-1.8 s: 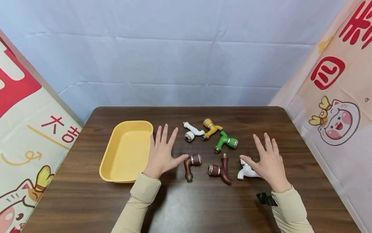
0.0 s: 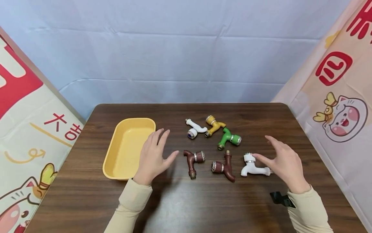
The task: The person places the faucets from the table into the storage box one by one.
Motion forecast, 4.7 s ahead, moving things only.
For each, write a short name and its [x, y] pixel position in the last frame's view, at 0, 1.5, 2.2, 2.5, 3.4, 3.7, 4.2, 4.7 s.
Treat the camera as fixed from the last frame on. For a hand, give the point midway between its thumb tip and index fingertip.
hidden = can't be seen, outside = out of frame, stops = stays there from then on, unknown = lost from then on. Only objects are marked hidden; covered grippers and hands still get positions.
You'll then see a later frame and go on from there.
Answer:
left hand: [178, 141] [134, 149] [122, 153] [118, 155] [111, 158] [110, 161] [110, 163] [117, 166]
right hand: [264, 147] [265, 156] [264, 156] [265, 156] [264, 162] [264, 163] [265, 165] [264, 169]

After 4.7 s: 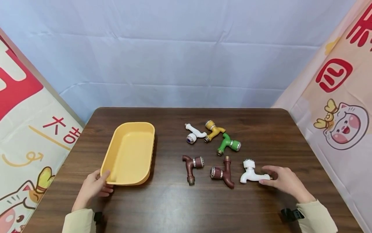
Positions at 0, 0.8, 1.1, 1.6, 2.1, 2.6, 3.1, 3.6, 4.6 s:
large white plastic faucet: [251, 175] [251, 175] [252, 175] [251, 174] [251, 174] [250, 170] [248, 166] [246, 164] [241, 160]
right hand: [264, 176] [267, 180] [267, 179] [268, 177] [267, 176] [268, 174] [266, 170] [264, 167] [259, 162]

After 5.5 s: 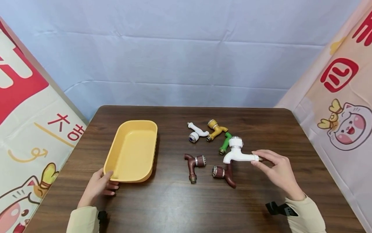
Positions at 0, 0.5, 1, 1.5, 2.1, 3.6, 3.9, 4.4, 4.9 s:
large white plastic faucet: [238, 155] [234, 152] [231, 151] [228, 150] [223, 148] [213, 145] [211, 144] [206, 142] [202, 140]
right hand: [256, 159] [253, 156] [249, 154] [247, 153] [242, 151] [232, 147] [229, 146] [225, 144] [220, 141]

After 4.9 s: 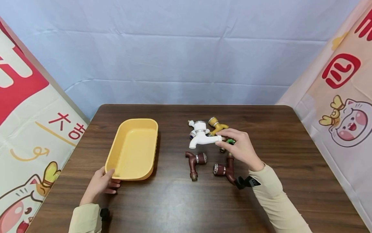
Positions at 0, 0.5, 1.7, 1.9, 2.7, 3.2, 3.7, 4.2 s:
large white plastic faucet: [202, 138] [197, 136] [186, 134] [183, 133] [177, 130] [173, 129] [169, 130] [165, 131]
right hand: [220, 139] [215, 138] [203, 135] [201, 134] [194, 130] [190, 129] [185, 129] [180, 130]

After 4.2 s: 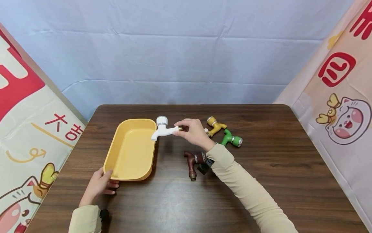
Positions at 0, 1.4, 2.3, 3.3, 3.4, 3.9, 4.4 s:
large white plastic faucet: [163, 131] [154, 131] [148, 132] [141, 131] [140, 132] [137, 132] [136, 133]
right hand: [178, 129] [169, 130] [162, 130] [153, 129] [152, 129] [149, 130] [147, 130]

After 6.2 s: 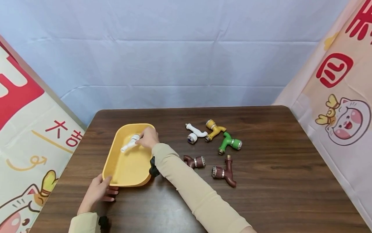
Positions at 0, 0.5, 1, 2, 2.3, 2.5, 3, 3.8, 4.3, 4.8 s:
right hand: [141, 141] [140, 144] [142, 143] [162, 139] [170, 143] [175, 146] [183, 152] [198, 160] [200, 161] [201, 162]

